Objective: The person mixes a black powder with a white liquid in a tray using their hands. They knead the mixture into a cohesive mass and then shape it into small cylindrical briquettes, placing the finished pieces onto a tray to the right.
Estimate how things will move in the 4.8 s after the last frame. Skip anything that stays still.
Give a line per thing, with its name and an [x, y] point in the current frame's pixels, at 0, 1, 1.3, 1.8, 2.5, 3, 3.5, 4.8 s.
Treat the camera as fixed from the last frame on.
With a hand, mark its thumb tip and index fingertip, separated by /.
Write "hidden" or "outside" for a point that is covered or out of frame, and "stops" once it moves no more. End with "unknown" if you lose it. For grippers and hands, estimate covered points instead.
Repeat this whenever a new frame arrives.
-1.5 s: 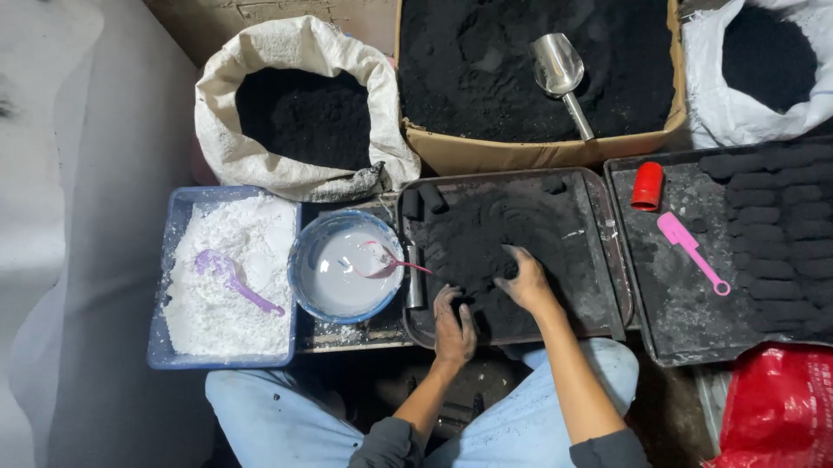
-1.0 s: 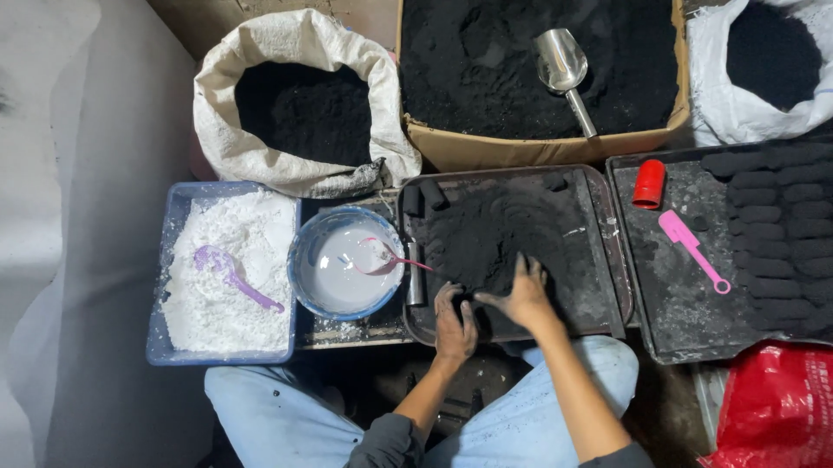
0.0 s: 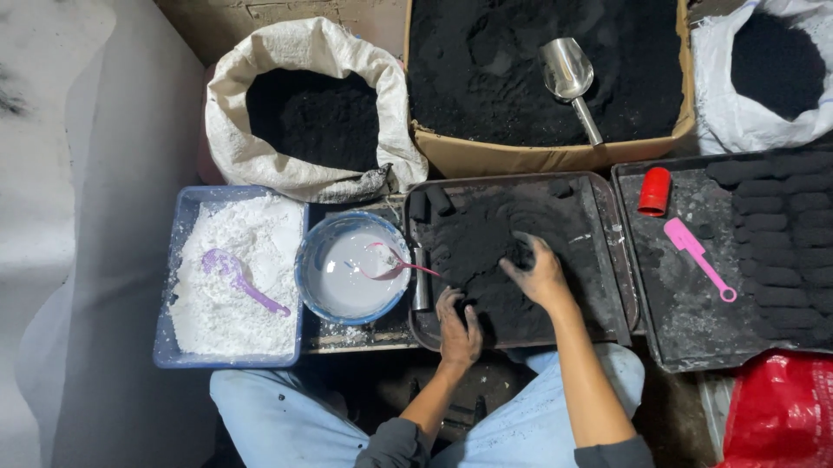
left hand: [467, 307]/[462, 297] [467, 306]/[463, 298] [468, 307]/[463, 298] [469, 308]/[464, 299] [465, 306]/[462, 296] [470, 260]/[461, 242] [468, 296]/[455, 274] [459, 304]/[453, 285]
right hand: [502, 261]/[516, 235] [487, 292]/[500, 266] [506, 269]/[515, 250] [480, 285]/[486, 259] [505, 286]/[517, 262] [502, 258]/[508, 237] [493, 271]/[492, 251] [495, 288]/[501, 258]

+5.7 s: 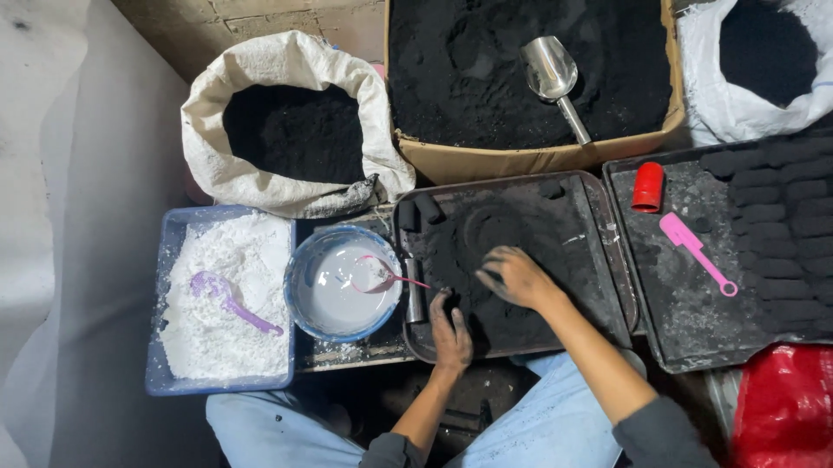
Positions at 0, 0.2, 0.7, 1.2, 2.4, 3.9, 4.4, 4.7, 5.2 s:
left hand: [453, 311]/[448, 294] [454, 306]/[444, 289] [472, 285]/[468, 263] [468, 293]/[465, 273] [467, 295]/[465, 271] [460, 295]/[456, 273] stops
right hand: [479, 275]/[485, 273] [521, 256]/[518, 249] [491, 298]/[491, 277] [487, 306]/[491, 288] [472, 269]/[490, 237] [475, 282]/[479, 253] [516, 288]/[522, 282] [470, 275]/[492, 238] [505, 248]/[509, 238]

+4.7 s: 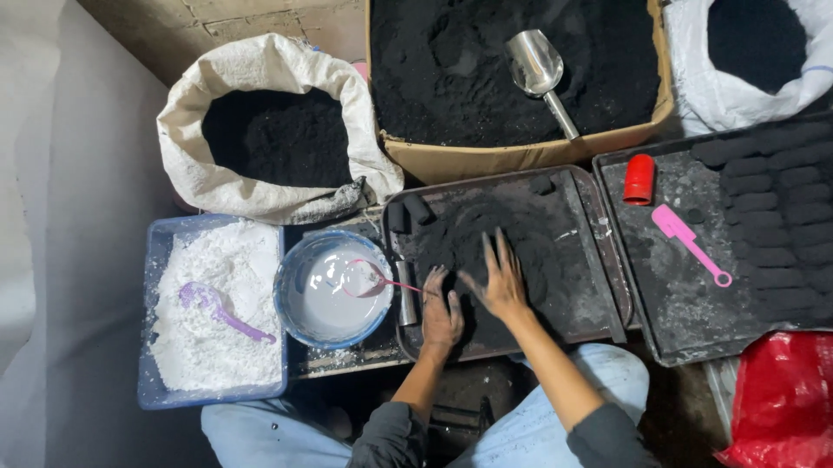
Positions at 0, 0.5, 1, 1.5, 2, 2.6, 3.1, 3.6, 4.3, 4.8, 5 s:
left hand: [450, 293]/[446, 272] [450, 292]/[446, 271] [448, 292]/[443, 270] [448, 292]/[442, 270] [462, 255]/[459, 235] [462, 247]/[475, 243] [453, 255]/[455, 238] [455, 239]/[445, 222] [482, 255]/[484, 245] [468, 250]/[482, 253] [457, 267]/[465, 251]
right hand: [461, 273]/[482, 234] [495, 243]/[499, 234] [446, 262]/[448, 236] [494, 240]/[484, 228] [474, 263]/[472, 238] [481, 246]/[482, 245] [478, 258]/[469, 237] [502, 256]/[502, 246] [485, 250]/[484, 248] [478, 289]/[486, 255] [481, 288]/[478, 259]

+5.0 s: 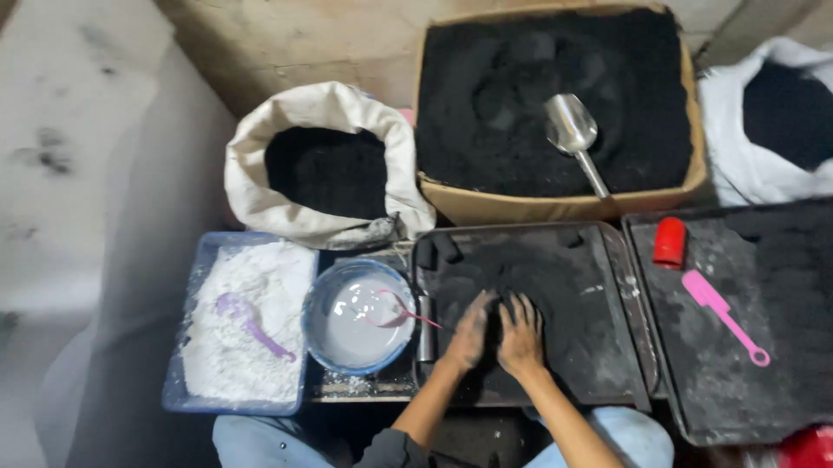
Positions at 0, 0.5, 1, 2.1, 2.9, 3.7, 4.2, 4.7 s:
left hand: [481, 309]/[490, 294] [486, 328]/[480, 299] [479, 328]/[480, 300] [487, 328]/[475, 299] [479, 322]/[473, 296] [480, 323]/[473, 295] [484, 322]/[475, 306] [480, 321]/[465, 293]
right hand: [502, 334]/[502, 304] [496, 316]/[500, 288] [503, 356]/[489, 296] [519, 266]/[518, 247] [492, 320]/[498, 313] [478, 294]/[483, 272] [485, 279]/[489, 269] [482, 307]/[473, 295]

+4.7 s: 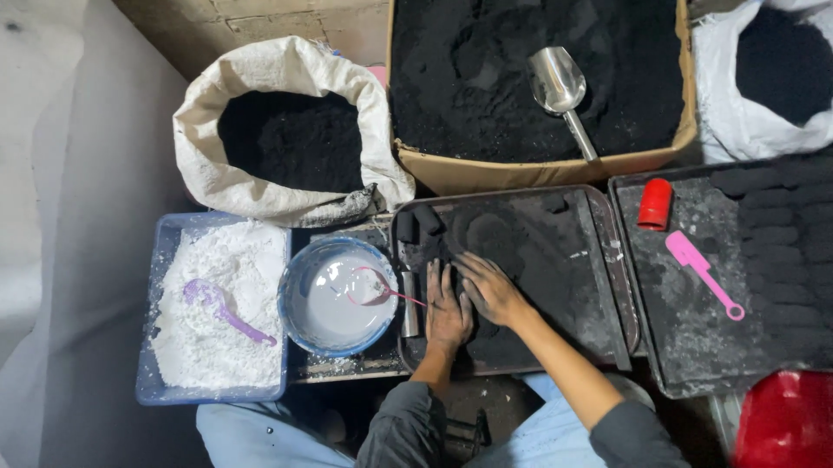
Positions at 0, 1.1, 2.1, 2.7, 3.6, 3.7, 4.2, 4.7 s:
black powder mixture: [471, 281] [488, 306] [486, 288] [496, 284] [484, 294] [485, 290] [483, 285] [492, 292]
left hand: [463, 293]/[448, 266] [461, 293]/[465, 280] [460, 276]/[446, 253] [492, 274]/[494, 258] [476, 270]/[477, 260] [483, 280]/[482, 259] [483, 271]/[479, 247] [457, 300]/[448, 273]
right hand: [465, 280]/[456, 267] [487, 370]/[500, 302] [495, 302]/[502, 270] [500, 278]/[502, 268] [481, 322]/[483, 259] [479, 303]/[483, 268] [480, 261]/[477, 251] [491, 230]/[487, 227]

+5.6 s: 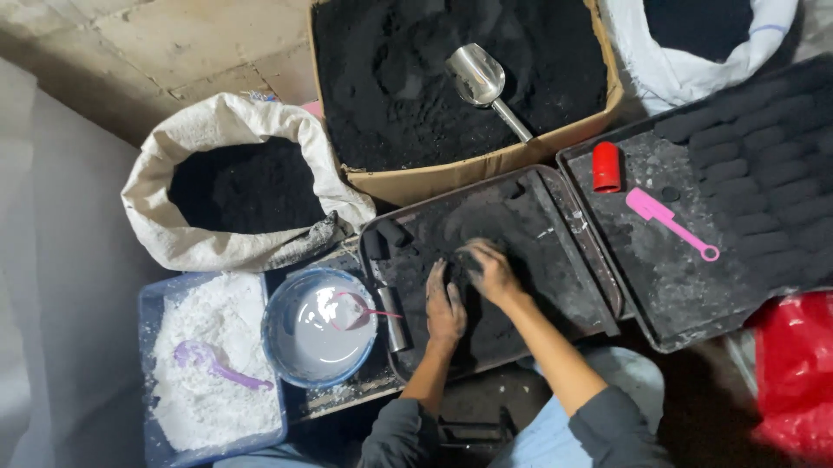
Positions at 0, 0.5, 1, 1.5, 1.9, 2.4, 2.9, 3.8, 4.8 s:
black powder mixture: [466, 278] [455, 292] [463, 290] [463, 294] [464, 285] [463, 280] [468, 283] [460, 277] [472, 282]
left hand: [449, 284]/[444, 263] [429, 277]/[439, 260] [456, 293]/[447, 268] [444, 299]/[435, 275] [447, 310]/[438, 283] [445, 305]/[432, 281] [448, 305]/[429, 279] [445, 303]/[435, 278] [448, 301]/[436, 279]
right hand: [464, 270]/[464, 247] [452, 299]/[449, 262] [460, 271]/[455, 257] [476, 301]/[476, 269] [464, 312]/[438, 269] [458, 266]/[460, 246] [471, 236]/[468, 220] [477, 267]/[477, 244] [495, 272]/[497, 252]

